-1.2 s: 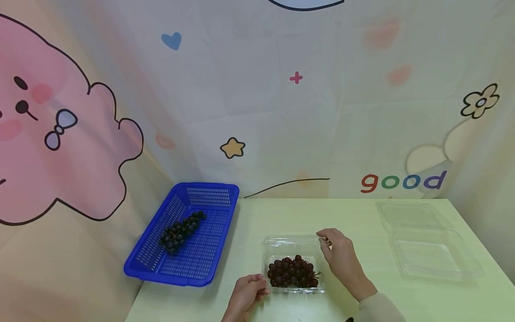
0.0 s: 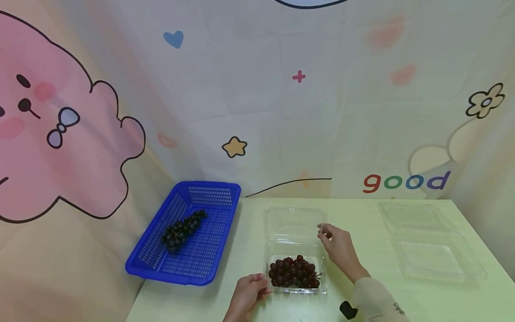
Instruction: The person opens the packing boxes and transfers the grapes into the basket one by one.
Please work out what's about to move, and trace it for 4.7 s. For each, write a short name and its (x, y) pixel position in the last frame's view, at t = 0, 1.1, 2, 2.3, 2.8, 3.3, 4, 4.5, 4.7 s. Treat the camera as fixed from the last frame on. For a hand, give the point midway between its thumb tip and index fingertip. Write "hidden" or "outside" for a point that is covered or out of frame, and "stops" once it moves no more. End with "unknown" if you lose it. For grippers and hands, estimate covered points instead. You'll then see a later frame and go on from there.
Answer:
right hand: (316, 226) (317, 229) (317, 237) stops

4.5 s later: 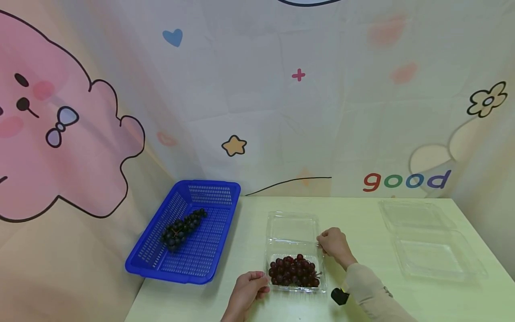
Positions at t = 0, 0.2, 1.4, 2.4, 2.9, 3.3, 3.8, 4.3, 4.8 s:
left hand: (270, 268) (270, 268) (270, 268) (270, 267) (270, 268) (270, 267) (268, 263) (270, 262) (276, 260)
right hand: (318, 237) (318, 237) (319, 237) (325, 247) (322, 255) (323, 258) (324, 262) stops

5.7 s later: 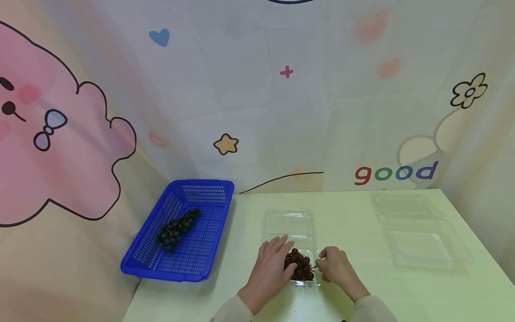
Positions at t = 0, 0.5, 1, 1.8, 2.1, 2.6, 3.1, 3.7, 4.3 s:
bunch of red grapes: (296, 266) (296, 266) (296, 266) (296, 266) (296, 266) (286, 263) (286, 263) (288, 265) (290, 262)
left hand: (294, 246) (307, 247) (310, 257) (310, 260) (310, 260) (311, 260) (311, 260) (311, 255) (304, 241)

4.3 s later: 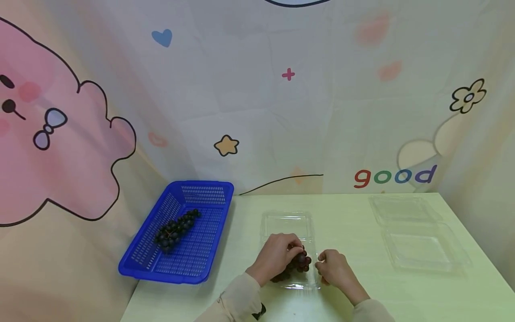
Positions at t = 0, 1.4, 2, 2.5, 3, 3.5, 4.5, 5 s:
bunch of red grapes: (291, 264) (287, 254) (286, 250) (286, 241) (285, 237) (285, 233) (275, 227) (262, 226)
left hand: (303, 244) (291, 230) (289, 224) (288, 215) (287, 208) (286, 202) (275, 195) (262, 194)

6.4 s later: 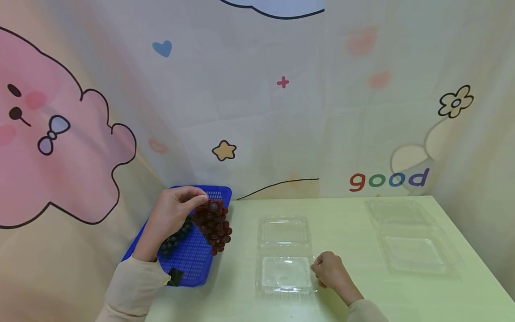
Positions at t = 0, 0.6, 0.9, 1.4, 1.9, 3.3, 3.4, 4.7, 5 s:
bunch of red grapes: (212, 224) (198, 227) (190, 230) (176, 233) (171, 234) (175, 226) (176, 224) (192, 202) (194, 200)
left hand: (212, 196) (199, 199) (191, 201) (177, 202) (172, 204) (175, 197) (176, 197) (188, 181) (190, 180)

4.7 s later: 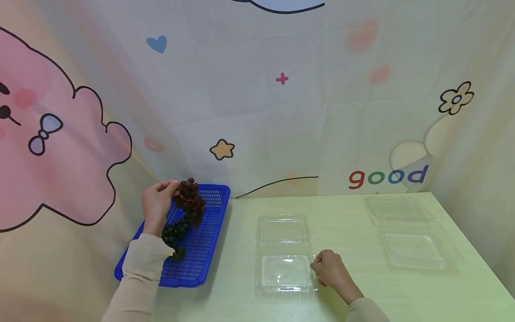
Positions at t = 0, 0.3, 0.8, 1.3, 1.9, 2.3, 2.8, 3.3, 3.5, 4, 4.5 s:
bunch of red grapes: (190, 201) (192, 200) (196, 197) (199, 196) (204, 197) (205, 200) (203, 205) (202, 210) (202, 212) (202, 219) (202, 228)
left hand: (186, 181) (188, 179) (191, 179) (194, 179) (199, 181) (200, 185) (199, 190) (198, 197) (198, 199) (200, 207) (199, 217)

